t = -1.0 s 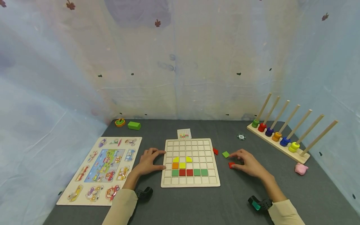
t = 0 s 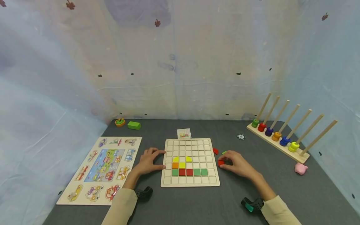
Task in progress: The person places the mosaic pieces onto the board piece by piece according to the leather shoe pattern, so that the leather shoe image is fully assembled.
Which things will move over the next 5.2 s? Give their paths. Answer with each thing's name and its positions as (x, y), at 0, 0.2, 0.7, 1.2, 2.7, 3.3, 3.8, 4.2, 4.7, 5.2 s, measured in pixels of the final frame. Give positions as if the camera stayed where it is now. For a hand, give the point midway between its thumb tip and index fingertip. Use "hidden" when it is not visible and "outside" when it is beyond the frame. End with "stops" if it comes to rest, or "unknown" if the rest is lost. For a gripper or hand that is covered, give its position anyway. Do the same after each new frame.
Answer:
red square tile: (221, 162) (214, 162) (218, 159) (221, 161) (221, 161) (221, 161) (221, 161) (220, 161) (206, 163) (196, 166)
light green square tile: (224, 153) (225, 153) (225, 153) (225, 154) (188, 165) stops
right hand: (217, 164) (211, 164) (215, 161) (223, 154) (187, 168) (192, 164) (214, 161) (218, 161) (204, 164) (195, 169)

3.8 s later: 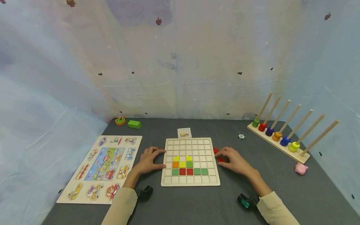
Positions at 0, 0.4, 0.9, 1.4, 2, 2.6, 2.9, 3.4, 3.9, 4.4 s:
red square tile: (221, 160) (221, 161) (206, 162) (196, 166) stops
red square tile: (216, 150) (216, 150) (216, 150) (216, 150) (216, 150) (216, 150) (216, 150) (218, 147) (205, 161) (203, 164)
right hand: (215, 161) (218, 161) (204, 164) (195, 168) (196, 165) (211, 148) (212, 149) (212, 149) (202, 160) (199, 162)

